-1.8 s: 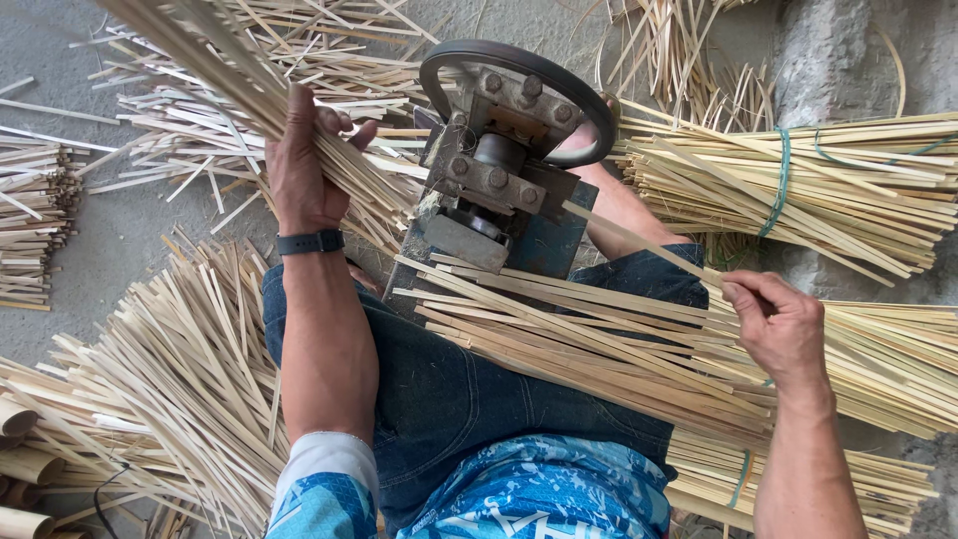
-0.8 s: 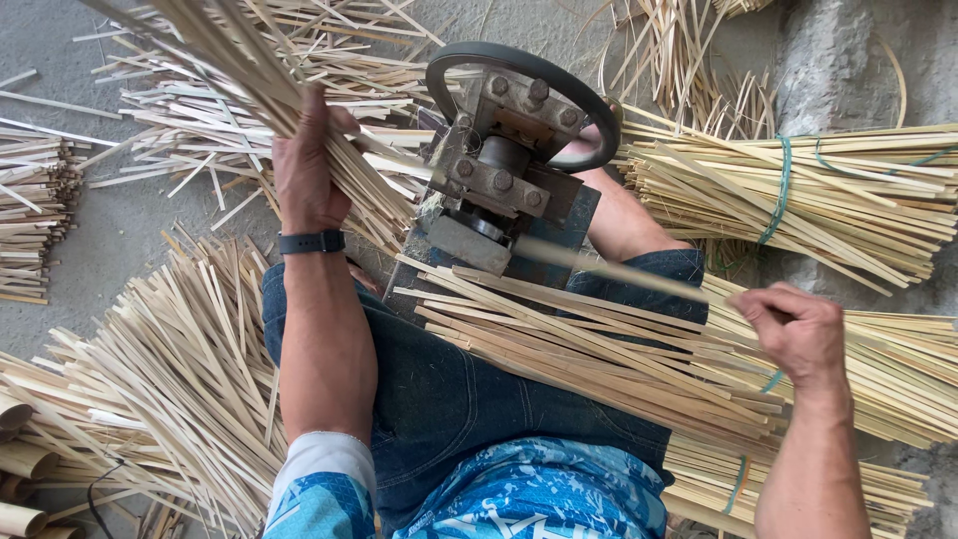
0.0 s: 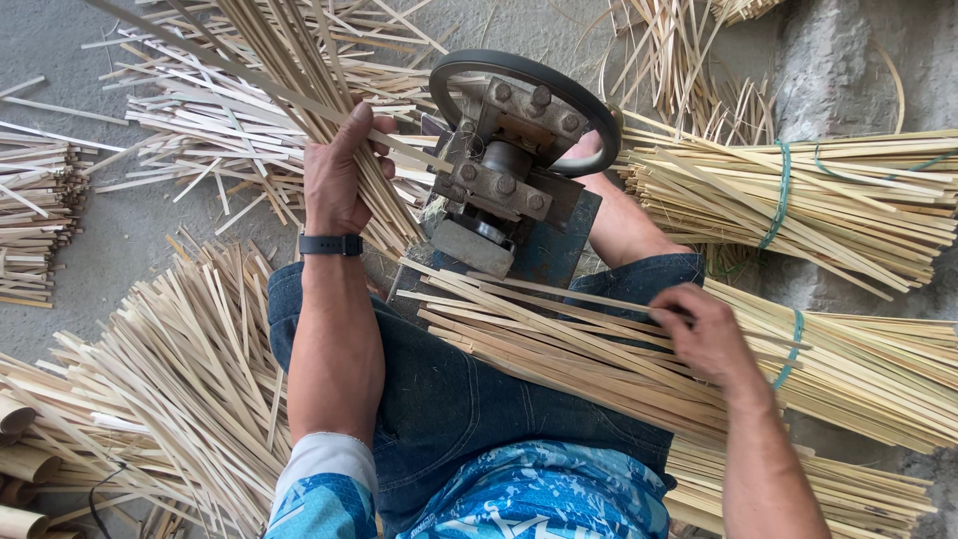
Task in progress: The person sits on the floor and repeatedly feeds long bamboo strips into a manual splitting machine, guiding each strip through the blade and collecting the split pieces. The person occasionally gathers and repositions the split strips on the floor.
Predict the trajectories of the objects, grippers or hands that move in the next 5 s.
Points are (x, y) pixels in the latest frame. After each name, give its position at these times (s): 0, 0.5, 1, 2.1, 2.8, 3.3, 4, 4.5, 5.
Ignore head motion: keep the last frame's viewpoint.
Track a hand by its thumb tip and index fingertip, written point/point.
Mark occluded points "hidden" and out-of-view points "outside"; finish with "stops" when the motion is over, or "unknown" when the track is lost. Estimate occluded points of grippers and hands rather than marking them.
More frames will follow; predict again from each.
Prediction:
thick bundle of split bamboo strips: (322, 102) (281, 103) (320, 103) (323, 100) (311, 103) (316, 104) (307, 107) (317, 103) (275, 105)
left hand: (362, 109)/(365, 106) (315, 102)/(323, 108) (364, 108)/(361, 100) (376, 110)/(376, 105) (375, 116)/(369, 111) (373, 113)/(372, 108) (364, 116)/(363, 111) (362, 111)/(368, 107) (317, 103)/(325, 108)
right hand: (651, 317)/(652, 310) (671, 276)/(669, 268) (637, 321)/(639, 314) (625, 324)/(621, 318) (662, 269)/(665, 258) (652, 325)/(652, 318) (743, 295)/(748, 297) (620, 313)/(624, 303) (705, 296)/(714, 286)

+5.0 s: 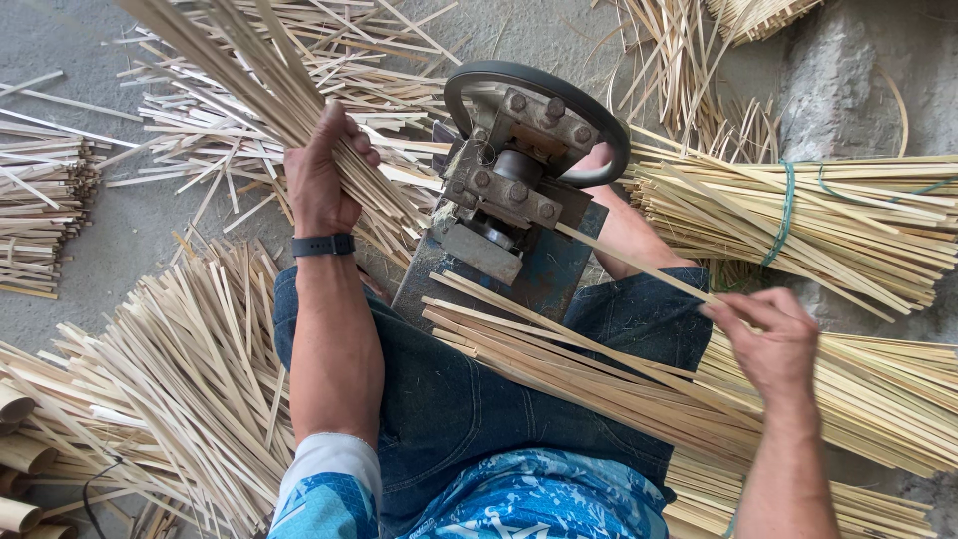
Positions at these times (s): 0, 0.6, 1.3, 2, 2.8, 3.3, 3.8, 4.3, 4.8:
thick bundle of split bamboo strips: (292, 108) (335, 113) (327, 111) (281, 111) (318, 108) (318, 106) (343, 106) (291, 119) (350, 108)
left hand: (333, 107)/(340, 112) (382, 113)/(392, 112) (386, 124)/(380, 119) (318, 103)/(329, 112) (360, 107)/(363, 106) (375, 120)/(368, 115) (385, 111)/(385, 104) (334, 112)/(328, 107) (408, 128)/(390, 116)
right hand: (707, 311)/(717, 301) (623, 331)/(622, 327) (625, 306)/(642, 286) (707, 293)/(708, 292) (697, 333)/(695, 327) (648, 304)/(666, 281) (605, 369)/(607, 363) (744, 324)/(745, 318) (661, 295)/(669, 271)

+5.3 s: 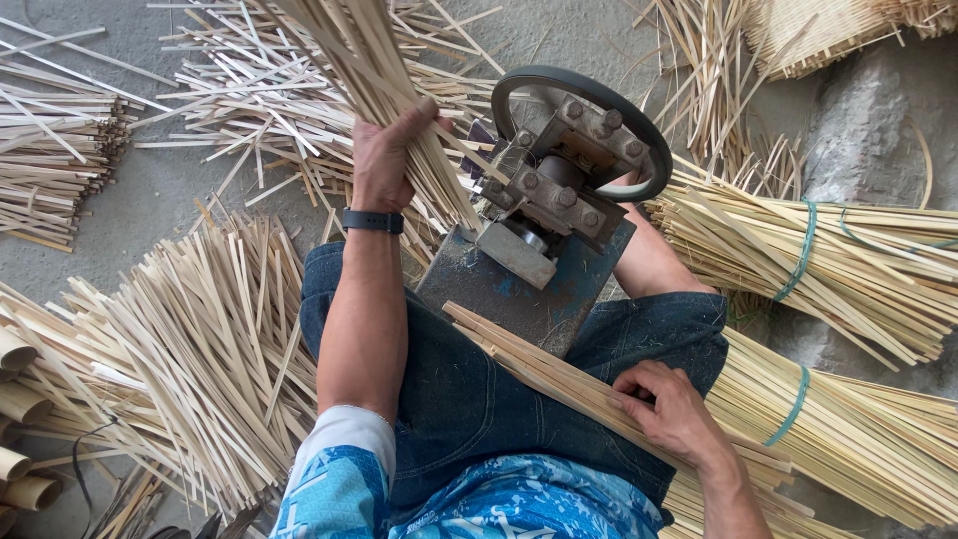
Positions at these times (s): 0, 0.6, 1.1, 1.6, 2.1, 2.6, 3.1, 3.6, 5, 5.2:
thick bundle of split bamboo strips: (383, 96) (370, 106) (365, 98) (386, 96) (388, 96) (390, 87) (292, 96) (385, 88) (352, 89) (323, 89)
left hand: (427, 102)/(422, 93) (415, 121)/(395, 111) (423, 131)/(404, 118) (445, 127)/(424, 111) (446, 125)/(435, 110) (431, 107)/(418, 100) (337, 98)/(331, 94) (437, 114)/(430, 105) (398, 93)/(397, 90) (376, 98)/(374, 96)
right hand: (612, 402)/(618, 397) (632, 391)/(636, 387) (706, 328)/(720, 313) (667, 315)/(684, 290) (641, 382)/(637, 377) (665, 373)/(663, 358) (659, 306)/(670, 288) (643, 356)/(650, 344) (647, 381)/(645, 374) (710, 380)/(711, 366)

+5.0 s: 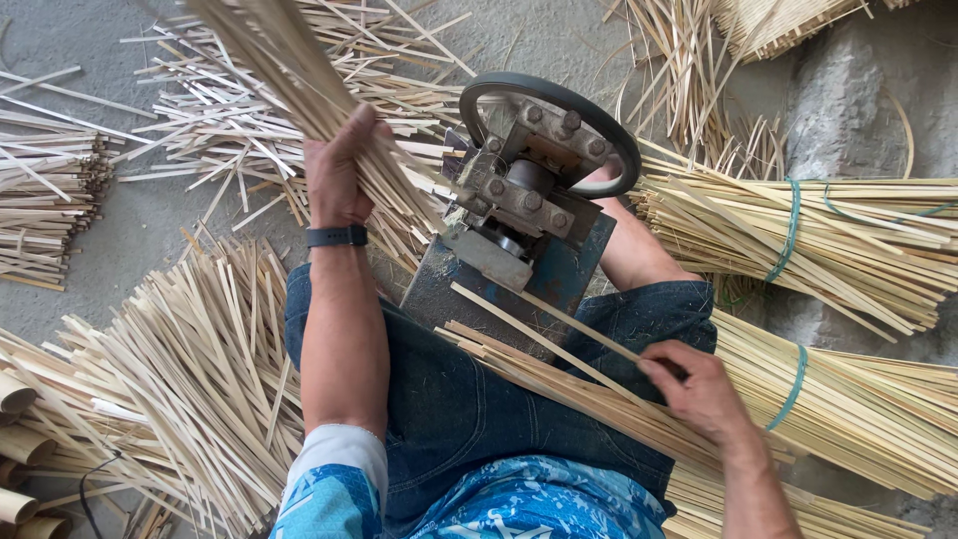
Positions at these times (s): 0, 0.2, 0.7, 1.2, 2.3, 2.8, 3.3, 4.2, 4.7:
thick bundle of split bamboo strips: (322, 108) (294, 110) (350, 105) (348, 105) (331, 111) (346, 106) (280, 111) (333, 109) (342, 112)
left hand: (368, 108)/(368, 105) (347, 115)/(345, 113) (410, 134)/(392, 118) (404, 129)/(393, 117) (389, 137)/(375, 118) (397, 126)/(392, 113) (329, 108)/(331, 101) (377, 119)/(374, 105) (387, 136)/(377, 117)
right hand: (643, 372)/(641, 365) (704, 366)/(704, 352) (661, 308)/(685, 287) (649, 370)/(641, 365) (654, 343)/(688, 322) (612, 381)/(616, 377) (704, 328)/(707, 324) (611, 380)/(608, 375) (693, 301)/(694, 292)

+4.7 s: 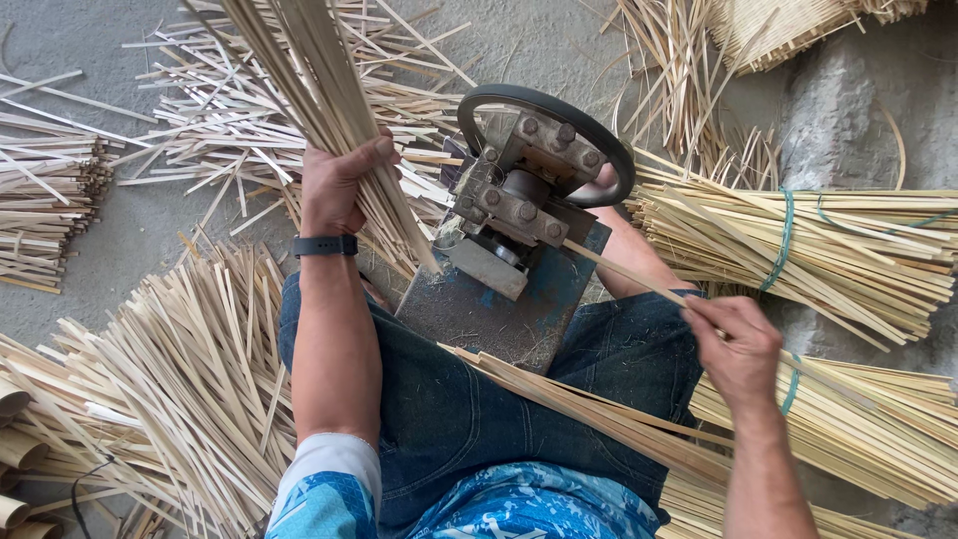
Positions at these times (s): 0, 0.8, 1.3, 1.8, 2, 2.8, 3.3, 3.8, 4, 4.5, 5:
thick bundle of split bamboo strips: (341, 120) (361, 117) (329, 121) (358, 121) (349, 120) (122, 392) (168, 405) hidden hidden hidden hidden
bunch of tan unsplit bamboo strips: (602, 416) (602, 416) (602, 416) (602, 416) (602, 416) (615, 384) (625, 380) (630, 377) (637, 378) (651, 388) (621, 400)
left hand: (385, 144)/(377, 126) (409, 146)/(399, 126) (375, 147)/(365, 131) (402, 157)/(399, 131) (397, 145)/(390, 120) (205, 423)/(146, 428) (252, 418)/(174, 447) (335, 359)/(316, 321) (270, 326)/(236, 329) (301, 311)/(255, 313) (311, 216)/(299, 196)
right hand: (687, 310)/(689, 301) (594, 402)/(596, 397) (666, 311)/(660, 304) (612, 356)/(624, 328) (608, 385)/(608, 380) (600, 383)/(606, 359) (617, 383)/(628, 357) (625, 379)/(629, 359) (636, 383)/(639, 364) (655, 388)/(658, 368) (687, 319)/(681, 298)

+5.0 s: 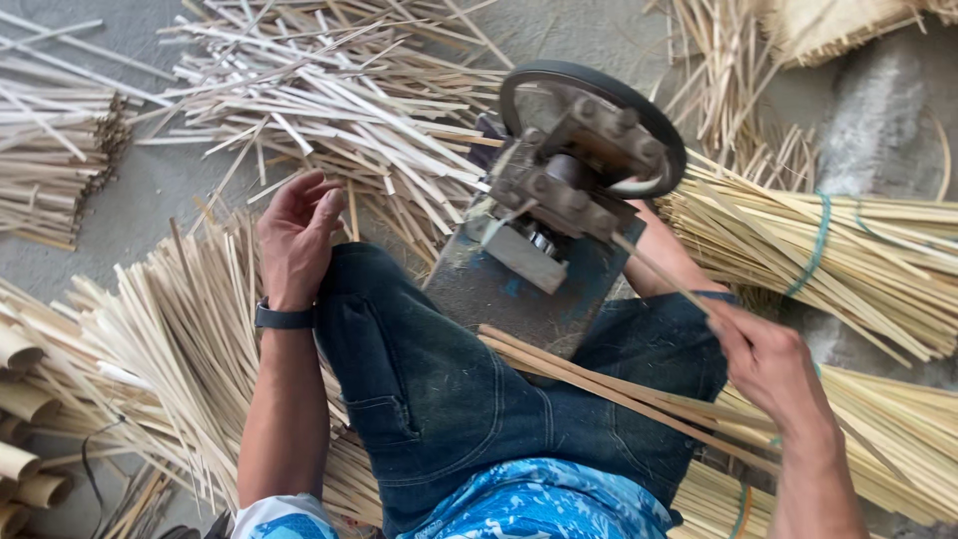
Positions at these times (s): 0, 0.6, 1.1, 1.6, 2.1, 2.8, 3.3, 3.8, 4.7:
bunch of tan unsplit bamboo strips: (644, 400) (644, 400) (635, 373) (640, 371) (633, 374) stops
small bunch of split bamboo strips: hidden hidden hidden hidden (400, 115) (408, 102) (374, 95) (400, 103) (410, 98)
single bamboo strip: (733, 325) (600, 242) (446, 136) (397, 119) hidden hidden hidden hidden hidden
single bamboo strip: hidden hidden hidden hidden hidden hidden (730, 321) (431, 125) hidden
left hand: (336, 189)/(324, 167) (451, 121)/(454, 121) (410, 97)/(430, 84) (380, 90)/(399, 72) (425, 101)/(439, 113) (419, 93)/(448, 99) (381, 93)/(416, 95) (409, 96)/(439, 107) (428, 97)/(451, 111)
right hand: (715, 322)/(710, 300) (650, 310)/(662, 287) (605, 359)/(608, 341) (638, 354)/(637, 350) (668, 303)/(671, 287) (646, 367)/(645, 358) (720, 323)/(727, 315) (621, 360)/(624, 349) (639, 345)/(650, 322)

